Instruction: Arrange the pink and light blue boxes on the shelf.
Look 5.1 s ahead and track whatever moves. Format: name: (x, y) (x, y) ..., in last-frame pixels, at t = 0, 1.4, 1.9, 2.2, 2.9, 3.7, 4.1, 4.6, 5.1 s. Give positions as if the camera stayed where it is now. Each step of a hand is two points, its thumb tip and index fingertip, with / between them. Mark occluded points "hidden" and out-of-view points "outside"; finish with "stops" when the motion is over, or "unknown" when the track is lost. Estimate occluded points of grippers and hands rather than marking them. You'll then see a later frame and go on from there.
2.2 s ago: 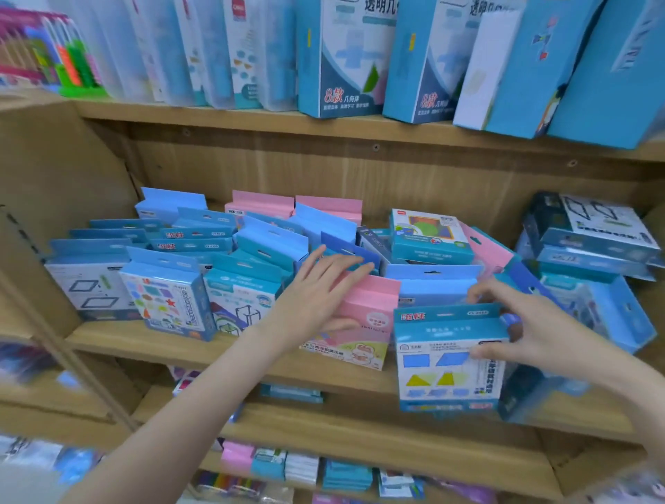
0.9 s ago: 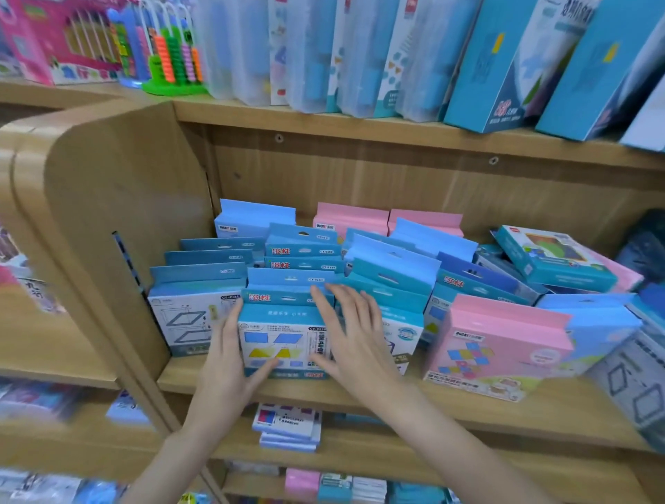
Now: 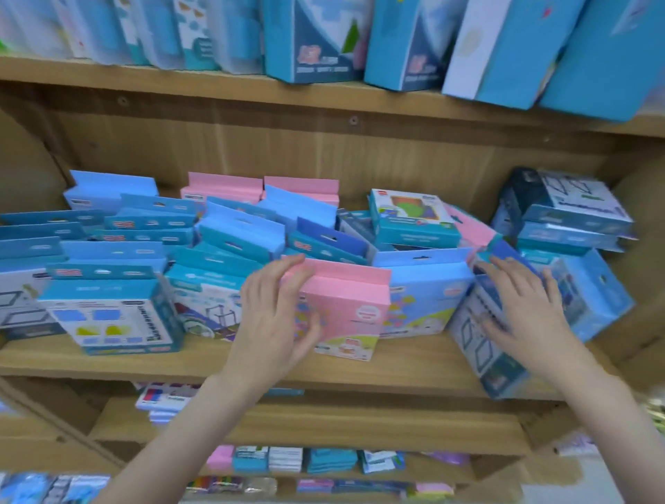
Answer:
teal box with parallelogram frames: (490, 341) (296, 365) (212, 325) (75, 319) (13, 307) hidden hidden hidden hidden
teal Deli box with green circle: (506, 253) (506, 253) (506, 253) (506, 253) (506, 253) (501, 300) (526, 330) (505, 319) (508, 282)
left hand: (314, 308)/(310, 266) (275, 365)/(274, 317) (111, 328)/(109, 290) outside (12, 333)/outside (365, 286)/(372, 253) (408, 290)/(399, 276) (407, 278)/(399, 262) (405, 273)/(395, 251)
right hand: (479, 318)/(480, 265) (310, 370)/(293, 321) (203, 320)/(207, 277) (39, 302)/(53, 248) (106, 292)/(122, 244) (504, 308)/(523, 264) (550, 330)/(541, 288) (537, 285)/(530, 255) (454, 248)/(464, 217)

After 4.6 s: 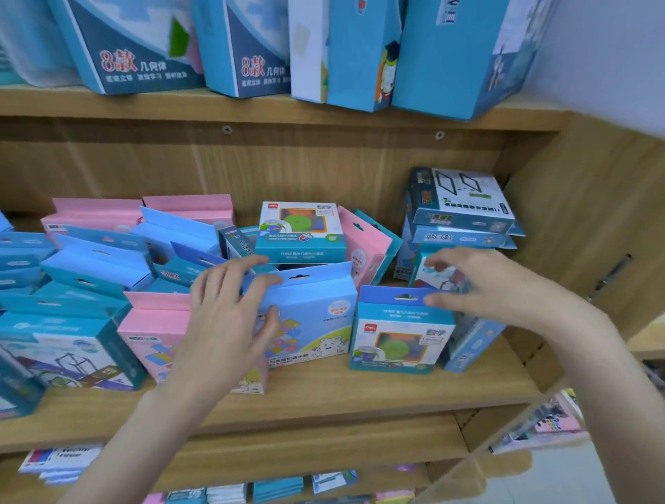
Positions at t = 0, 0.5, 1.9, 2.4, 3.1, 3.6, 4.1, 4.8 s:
teal Deli box with green circle: (401, 333) (384, 283) stops
teal Deli box with green circle: (300, 232) (300, 232) (386, 166) (401, 356) (368, 296) stops
teal Deli box with green circle: hidden hidden (300, 259) (300, 259) (300, 259) (300, 259) (321, 210) (392, 363)
left hand: (274, 304)/(274, 285) (273, 298)/(269, 273) (261, 301)/(265, 283) stops
right hand: (419, 296)/(417, 262) (354, 258)/(364, 224) (422, 180)/(454, 141) (421, 363)/(443, 335) (325, 246)/(329, 224) (294, 271)/(294, 232) (335, 221)/(344, 139) (406, 388)/(393, 307)

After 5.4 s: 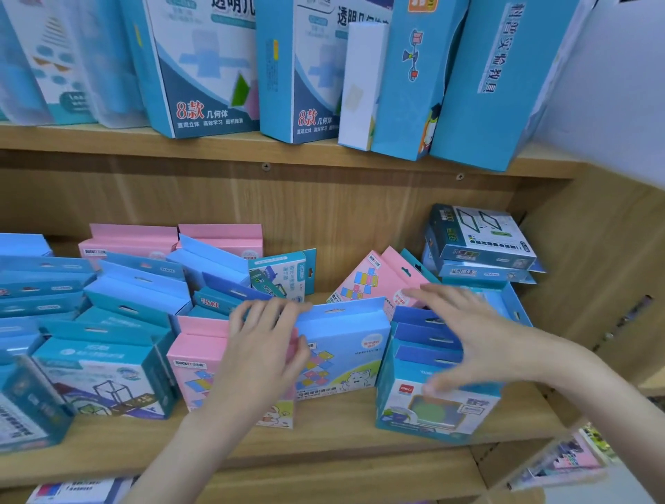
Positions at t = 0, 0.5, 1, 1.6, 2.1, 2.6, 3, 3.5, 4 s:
teal Deli box with green circle: (436, 397) (438, 382) stops
pink box with cube nets: (379, 281) (379, 281) (364, 280) (352, 237) (363, 201) (278, 391) (188, 413) (198, 398) (198, 398)
teal box with yellow and blue shapes: (213, 304) (213, 304) (213, 304) (213, 304) (213, 304) (213, 304) (213, 304) (224, 317) (229, 246)
left hand: (301, 332)/(303, 312) (301, 330)/(304, 310) (298, 330)/(303, 311) (273, 325)/(276, 296) (233, 363)/(220, 318) (201, 366)/(215, 304) (148, 416)/(155, 318) (183, 411)/(183, 327) (192, 394)/(189, 320)
right hand: (419, 392)/(399, 287) (447, 397)/(405, 298) (380, 288)/(392, 258) (371, 248)/(368, 197) (402, 219)/(414, 150) (325, 390)/(300, 314) (230, 396)/(223, 342) (231, 314)/(246, 303) (250, 189)/(264, 203)

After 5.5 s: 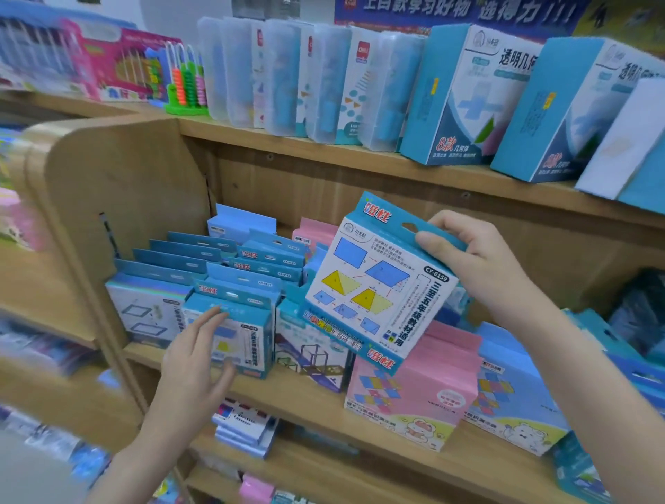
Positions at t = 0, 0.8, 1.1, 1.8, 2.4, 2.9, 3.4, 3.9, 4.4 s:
teal box with yellow and blue shapes: (379, 283) (257, 350) (232, 348) (235, 337) (219, 332) stops
teal box with cuboid frames: (455, 295) (455, 295) (455, 295) (455, 295) (455, 295) (450, 299) (539, 275) (506, 281) (603, 277)
left hand: (231, 361)/(226, 316) (223, 365)/(195, 308) (213, 361)/(191, 326) (223, 355)/(197, 326) (316, 308)/(312, 277) (392, 318)/(400, 310) (394, 317)/(401, 308) (435, 309)/(421, 264) (341, 303)/(357, 283)
right hand: (413, 230)/(418, 248) (260, 305)/(267, 308) (241, 318)/(248, 310) (243, 302)/(256, 292) (483, 292)/(481, 284) (461, 305)/(455, 282) (547, 267)/(559, 250) (515, 284)/(506, 202) (641, 295)/(625, 246)

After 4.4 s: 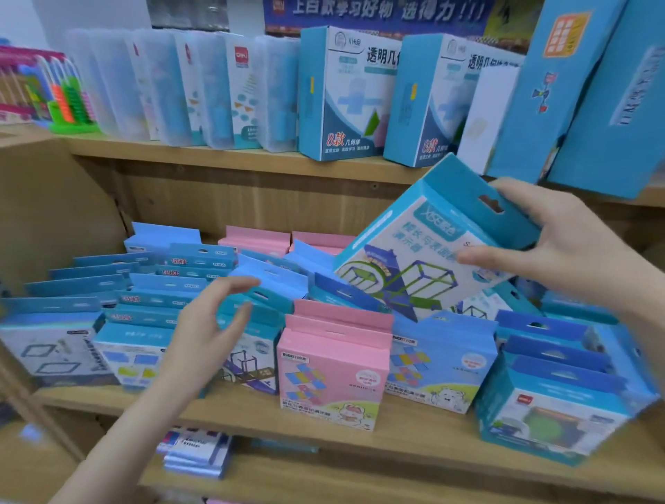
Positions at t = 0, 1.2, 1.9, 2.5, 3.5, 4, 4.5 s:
teal box with cuboid frames: (431, 244) (228, 354) stops
teal box with cuboid frames: (494, 302) (494, 302) (462, 302) (421, 309) (427, 308) (469, 251) (271, 336)
left hand: (252, 306)/(263, 283) (182, 333)/(191, 304) (351, 304)/(363, 289) (348, 304)/(357, 296) (408, 299)/(406, 307) (383, 268)/(387, 273) (169, 319)/(191, 306)
right hand: (464, 255)/(462, 214) (311, 343)/(326, 296) (464, 300)/(480, 296) (425, 305)/(429, 290) (424, 310)/(413, 287) (492, 262)/(481, 228) (285, 341)/(275, 292)

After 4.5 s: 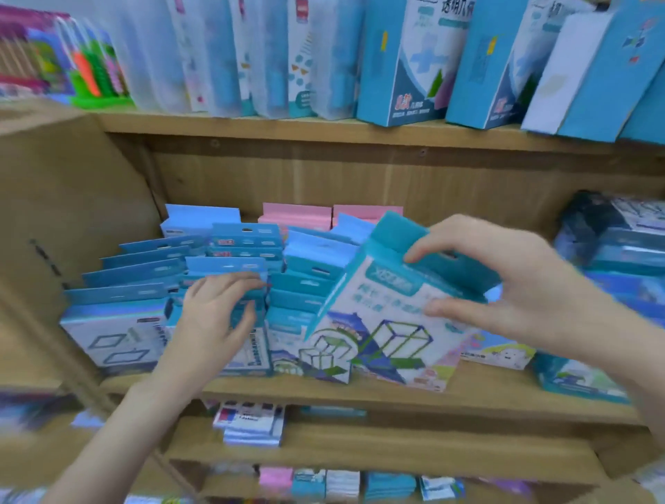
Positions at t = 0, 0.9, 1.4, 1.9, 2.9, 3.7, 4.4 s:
teal box with cuboid frames: (400, 307) (305, 348) (316, 351) stops
light blue box with cube nets: (317, 250) (317, 250) (317, 250) (337, 224) (593, 315) (512, 342) (512, 342)
light blue box with cube nets: (353, 229) (353, 229) (353, 229) (353, 229) (353, 229) (353, 229) (494, 189)
left hand: (252, 300)/(264, 286) (248, 333)/(251, 294) (306, 291)/(302, 258) (330, 276)/(315, 273) (405, 300)/(391, 285) (357, 258)/(356, 256) (372, 260)/(372, 255)
right hand: (419, 310)/(402, 263) (329, 380)/(309, 319) (371, 247)/(373, 229) (365, 193)/(366, 200) (625, 243)/(624, 257) (425, 235)/(422, 219) (544, 145)/(532, 137)

